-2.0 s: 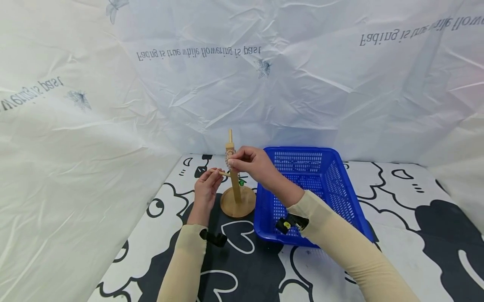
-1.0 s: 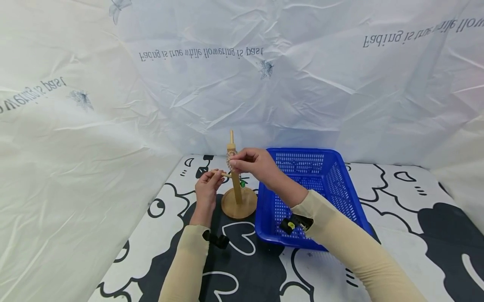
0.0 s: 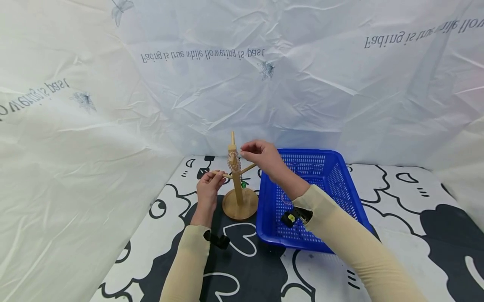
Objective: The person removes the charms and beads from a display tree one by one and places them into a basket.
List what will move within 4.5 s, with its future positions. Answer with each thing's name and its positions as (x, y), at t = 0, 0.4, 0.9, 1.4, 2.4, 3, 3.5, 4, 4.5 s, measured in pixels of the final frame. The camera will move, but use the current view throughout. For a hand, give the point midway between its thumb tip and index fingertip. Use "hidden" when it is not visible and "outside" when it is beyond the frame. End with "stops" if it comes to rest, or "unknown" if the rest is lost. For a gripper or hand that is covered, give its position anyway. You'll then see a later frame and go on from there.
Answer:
right hand: (242, 151) (240, 155) (237, 156) (236, 156) (236, 157) (235, 158) stops

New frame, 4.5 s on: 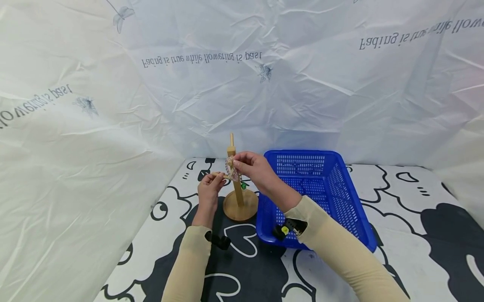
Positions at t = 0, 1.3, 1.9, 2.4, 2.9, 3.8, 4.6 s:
pale pink bead bracelet: (232, 169) (232, 171) (235, 173) (258, 180) (274, 177) (282, 179) (286, 181)
right hand: (234, 162) (233, 164) (238, 167) (261, 173) (278, 171) (285, 172) (290, 174)

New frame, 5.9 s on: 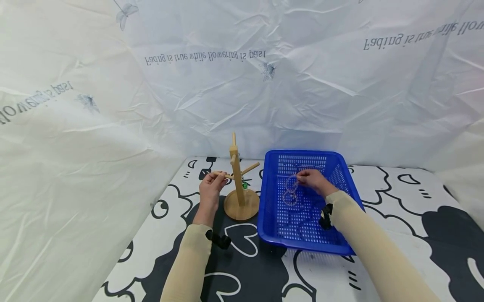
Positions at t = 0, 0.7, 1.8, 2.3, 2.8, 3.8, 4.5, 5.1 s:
right hand: (300, 177) (302, 180) (303, 183) (302, 184) (302, 185) (295, 172) (270, 158) (258, 159)

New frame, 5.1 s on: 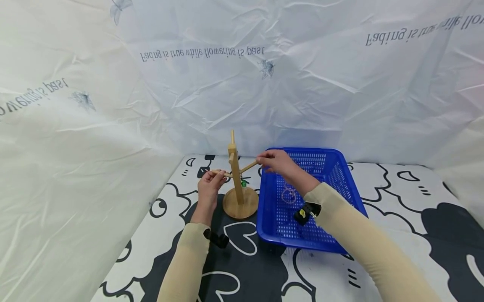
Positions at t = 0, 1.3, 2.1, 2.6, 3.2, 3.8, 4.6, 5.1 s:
green charm keychain: (244, 183) (242, 188) (239, 191) (238, 194) stops
left hand: (223, 172) (227, 166) (232, 165) (235, 165) (236, 167) (236, 167) (225, 162) (215, 155)
right hand: (257, 160) (252, 177) (245, 184) (238, 187) (234, 189) stops

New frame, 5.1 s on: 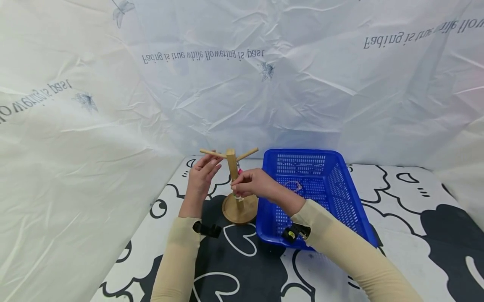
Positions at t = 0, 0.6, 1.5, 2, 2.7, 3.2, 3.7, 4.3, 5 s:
right hand: (233, 189) (233, 189) (233, 188) (234, 187) (242, 182) (242, 183) stops

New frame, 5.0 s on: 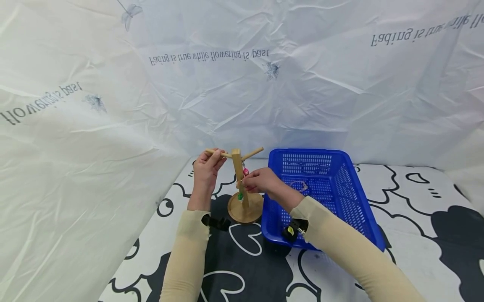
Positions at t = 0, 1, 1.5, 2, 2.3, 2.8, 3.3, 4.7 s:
green charm keychain: (240, 195) (241, 200) (240, 200) (239, 201) (238, 203) (244, 201) (261, 198) (283, 216)
right hand: (244, 183) (242, 185) (242, 187) (242, 187) (241, 189) (247, 187) (265, 183) (288, 203)

